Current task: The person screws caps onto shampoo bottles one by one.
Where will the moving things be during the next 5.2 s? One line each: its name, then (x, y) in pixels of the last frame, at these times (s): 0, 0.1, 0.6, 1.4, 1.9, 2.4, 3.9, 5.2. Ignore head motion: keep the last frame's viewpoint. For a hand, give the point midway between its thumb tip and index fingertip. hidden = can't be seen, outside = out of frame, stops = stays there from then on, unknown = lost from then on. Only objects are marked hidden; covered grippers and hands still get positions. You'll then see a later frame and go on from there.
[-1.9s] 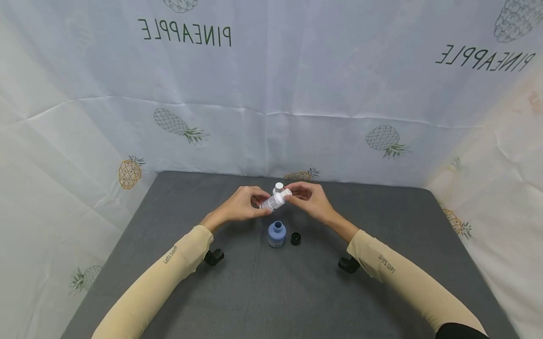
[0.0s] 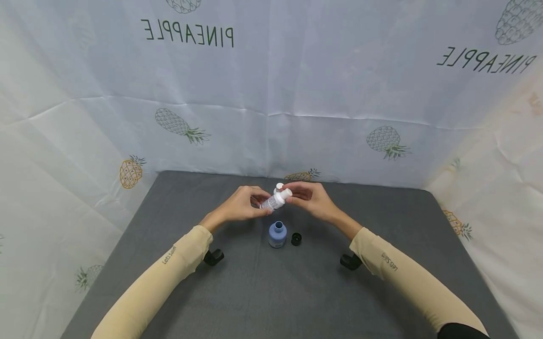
right hand: (284, 196) (284, 195) (285, 196) (283, 198) (284, 199) (284, 197) (286, 196) (298, 193)

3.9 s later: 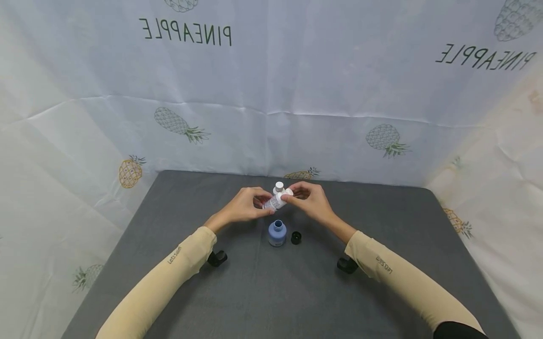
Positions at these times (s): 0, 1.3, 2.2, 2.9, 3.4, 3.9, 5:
white bottle cap: (289, 192) (280, 195) (276, 200) stops
left hand: (274, 207) (274, 211) (275, 215) (272, 215) (265, 227) (276, 237) (269, 233)
right hand: (285, 195) (297, 191) (303, 193) (302, 194) (296, 200) (297, 214) (294, 240)

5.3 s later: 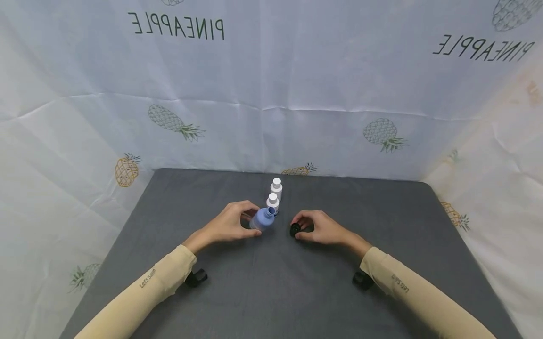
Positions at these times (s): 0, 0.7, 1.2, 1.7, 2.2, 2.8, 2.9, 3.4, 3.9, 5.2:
black bottle cap: (294, 230) (290, 213) (286, 215) (285, 215) (283, 214) stops
right hand: (293, 233) (287, 218) (283, 220) (281, 216) (280, 216) (279, 216) (279, 216) (279, 216) stops

